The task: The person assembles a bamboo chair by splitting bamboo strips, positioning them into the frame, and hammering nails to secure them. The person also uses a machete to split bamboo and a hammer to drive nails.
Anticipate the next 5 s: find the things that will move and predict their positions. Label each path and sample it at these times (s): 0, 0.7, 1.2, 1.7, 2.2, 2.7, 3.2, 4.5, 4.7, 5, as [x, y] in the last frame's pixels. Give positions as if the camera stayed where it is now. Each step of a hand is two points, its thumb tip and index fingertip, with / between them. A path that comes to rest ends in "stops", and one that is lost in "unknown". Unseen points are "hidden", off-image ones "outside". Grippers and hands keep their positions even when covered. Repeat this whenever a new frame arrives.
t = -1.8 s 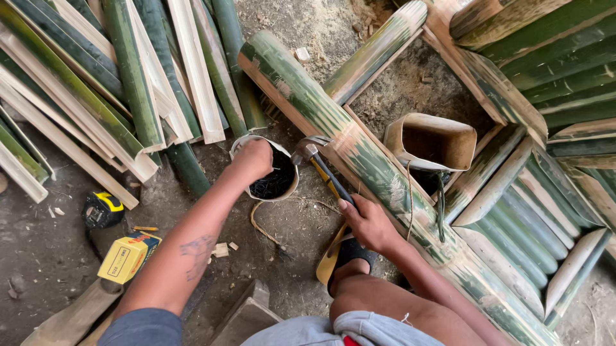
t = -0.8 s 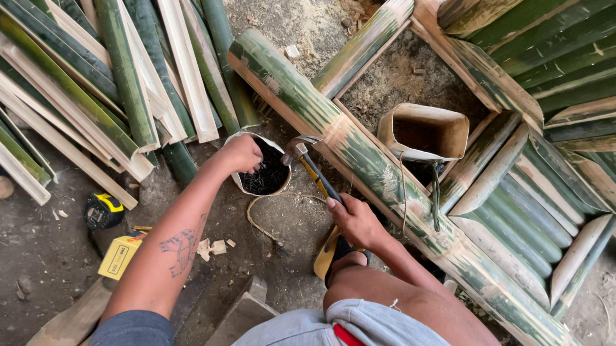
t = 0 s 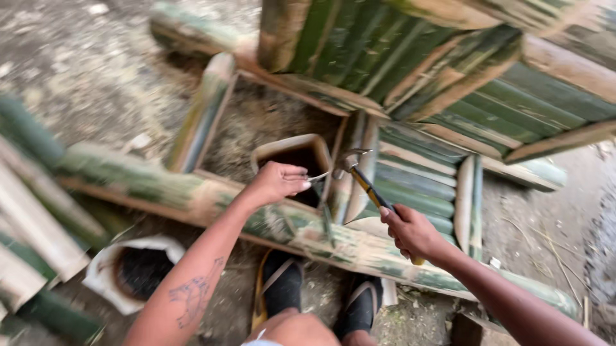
claw hammer with yellow and black handle: [369, 188] [420, 152] [430, 138] [419, 140] [422, 136] [432, 141] [432, 149] [428, 141] [422, 139] [385, 157]
left hand: [305, 181]/[305, 170] [396, 124]/[395, 122] [395, 124]/[394, 125] [394, 126]/[392, 127] [383, 135]/[383, 118] [382, 137]/[382, 121] [381, 140]/[381, 121] [380, 140]/[381, 122] [383, 138]/[386, 120] [337, 129]/[336, 128]
right hand: [383, 208]/[387, 224] [418, 170]/[420, 181] [424, 156]/[422, 163] [415, 159]/[417, 169] [418, 156]/[420, 166] [426, 160]/[423, 167] [425, 164]/[426, 164] [421, 162]/[419, 169] [416, 159]/[414, 170] [386, 176]/[385, 190]

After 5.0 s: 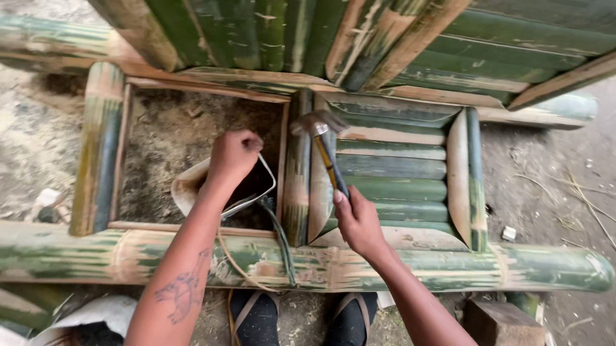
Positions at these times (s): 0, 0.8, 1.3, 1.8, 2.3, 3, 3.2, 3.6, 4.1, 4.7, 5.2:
claw hammer with yellow and black handle: [330, 163] [300, 186] [351, 179] [414, 137] [417, 137] [429, 136] [420, 134] [421, 131] [431, 131] [376, 174] outside
left hand: [262, 138]/[262, 136] [246, 172]/[242, 171] [242, 162]/[244, 163] [377, 115]/[380, 116] [385, 108]/[387, 104] [392, 107]/[387, 106] [391, 107]/[387, 107] [372, 120]/[375, 106] [372, 124]/[373, 106] [313, 159]/[316, 148] outside
right hand: [336, 193]/[341, 206] [312, 217]/[321, 229] [358, 209]/[356, 221] [411, 164]/[412, 175] [413, 161]/[414, 175] [425, 169]/[419, 180] [418, 160]/[419, 171] [420, 154]/[423, 164] [427, 160]/[429, 160] [383, 205]/[391, 222] outside

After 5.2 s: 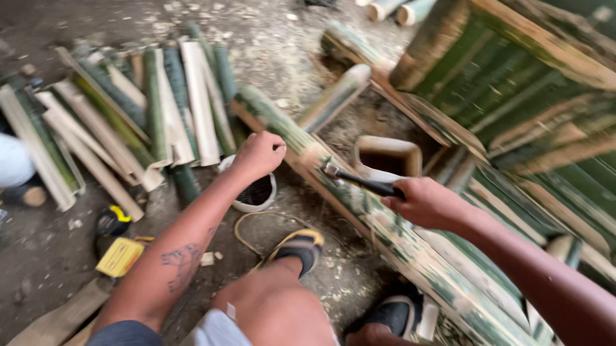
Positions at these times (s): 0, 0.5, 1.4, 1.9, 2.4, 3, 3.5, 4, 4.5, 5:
claw hammer with yellow and black handle: [366, 184] [242, 171] [199, 186] [413, 166] [355, 123] [201, 210] [251, 199] [234, 201] [234, 201] hidden
round white container of black nails: [250, 187] [237, 178] [73, 266] [73, 266] [73, 266] [73, 266] [73, 266] [73, 266] hidden hidden
square plastic nail container with cord: [388, 160] [388, 160] [388, 160] [383, 161] [280, 102] [144, 237] [199, 230] [187, 237] hidden hidden
bamboo chair frame: [462, 178] [462, 178] [462, 178] [462, 178] [462, 178] [462, 178] [462, 178] [462, 178] [462, 178] [439, 189]
left hand: [283, 149]/[283, 150] [236, 202]/[239, 203] [156, 202]/[160, 201] [383, 176]/[382, 161] [276, 129]/[272, 129] [160, 267]/[157, 267] [165, 252]/[172, 256] [206, 229]/[208, 226] [355, 146]/[358, 131] [338, 118]/[318, 104]
right hand: [385, 200]/[398, 201] [249, 194]/[261, 194] [205, 203]/[215, 211] [396, 183]/[392, 195] [345, 145]/[342, 153] [209, 225]/[214, 218] [256, 218]/[262, 208] [263, 206]/[267, 204] [404, 188]/[405, 198] [432, 220]/[415, 222]

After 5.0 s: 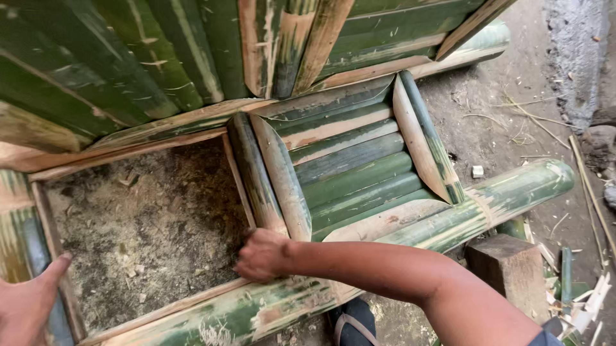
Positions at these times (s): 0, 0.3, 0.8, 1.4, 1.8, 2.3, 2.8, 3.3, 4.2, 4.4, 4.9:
bamboo chair frame: [256, 178] [258, 188] [273, 198] [244, 195] [252, 181] [269, 183] [294, 184] [211, 206] stops
left hand: [60, 256]/[14, 277] [57, 285]/[20, 311] [161, 248]/[142, 223] [251, 173]/[235, 173] [248, 174]/[243, 184] [270, 164]/[254, 188] [287, 185]/[275, 185] outside outside outside outside
right hand: [287, 244]/[280, 258] [295, 257]/[286, 269] [307, 221]/[301, 227] [415, 120]/[425, 123] [411, 108]/[401, 124] [440, 102]/[442, 110] [306, 210]/[304, 188] outside outside outside outside

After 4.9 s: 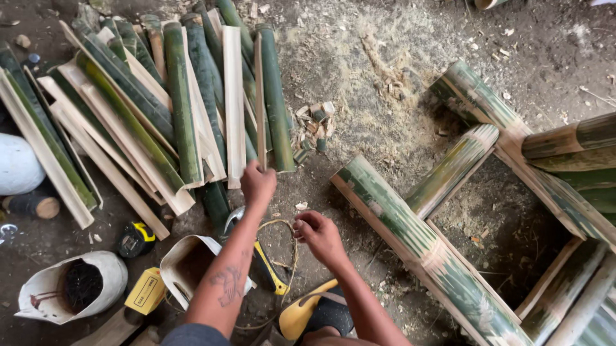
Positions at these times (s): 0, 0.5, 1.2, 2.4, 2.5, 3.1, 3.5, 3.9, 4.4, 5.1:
claw hammer with yellow and black handle: [262, 258] [262, 258] [262, 258] [262, 258] [262, 258] [262, 258] [262, 258] [299, 224] [434, 251] [574, 343]
square plastic nail container with cord: [195, 271] [195, 271] [195, 271] [195, 271] [195, 271] [195, 271] [195, 271] [254, 279] [356, 222] [375, 204]
split bamboo strip: [261, 104] [321, 164] [308, 145] [508, 275] [507, 276] [536, 286] [536, 286] [536, 286] [536, 286] [514, 298]
left hand: [270, 174]/[262, 176] [291, 211]/[309, 210] [305, 219]/[307, 212] [439, 250]/[448, 228] [444, 250]/[446, 228] [434, 229]/[442, 218] [248, 237]/[270, 216] [264, 248]/[262, 254] [404, 230]/[407, 227] [489, 281]/[485, 265]
right hand: [299, 225]/[294, 222] [320, 225]/[315, 220] [329, 239]/[334, 225] [522, 306]/[533, 295] [521, 311]/[532, 299] [484, 276]/[486, 263] [305, 242]/[308, 234] [322, 259]/[324, 237] [455, 280]/[455, 271] outside

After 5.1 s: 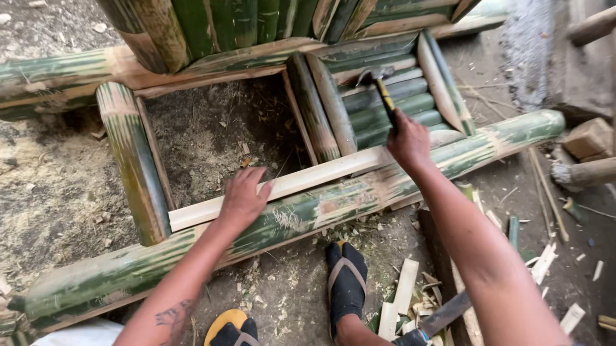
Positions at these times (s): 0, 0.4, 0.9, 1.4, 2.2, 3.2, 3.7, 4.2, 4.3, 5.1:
split bamboo strip: [284, 186] [284, 180] [287, 172] [281, 181] [306, 169] [549, 287] [539, 293] [523, 301] [494, 305] [571, 320]
machete with dark handle: [438, 319] [438, 319] [438, 319] [438, 319] [438, 319] [541, 317] [536, 277] [534, 283] [531, 289] [588, 300]
left hand: [276, 183]/[266, 169] [285, 180]/[275, 174] [274, 175]/[267, 170] [318, 176]/[299, 169] [329, 169]/[309, 168] [491, 280]/[472, 292] [492, 286]/[469, 294] [467, 302]/[448, 291] [451, 301]/[438, 294] [466, 308]/[460, 302]
right hand: [392, 128]/[395, 111] [377, 148]/[391, 141] [364, 148]/[388, 142] [354, 148]/[378, 143] [372, 146]/[395, 131] [497, 342]/[507, 344] [497, 315]/[510, 314] [494, 317]/[503, 318] [492, 320]/[501, 322] [520, 333]/[532, 337]

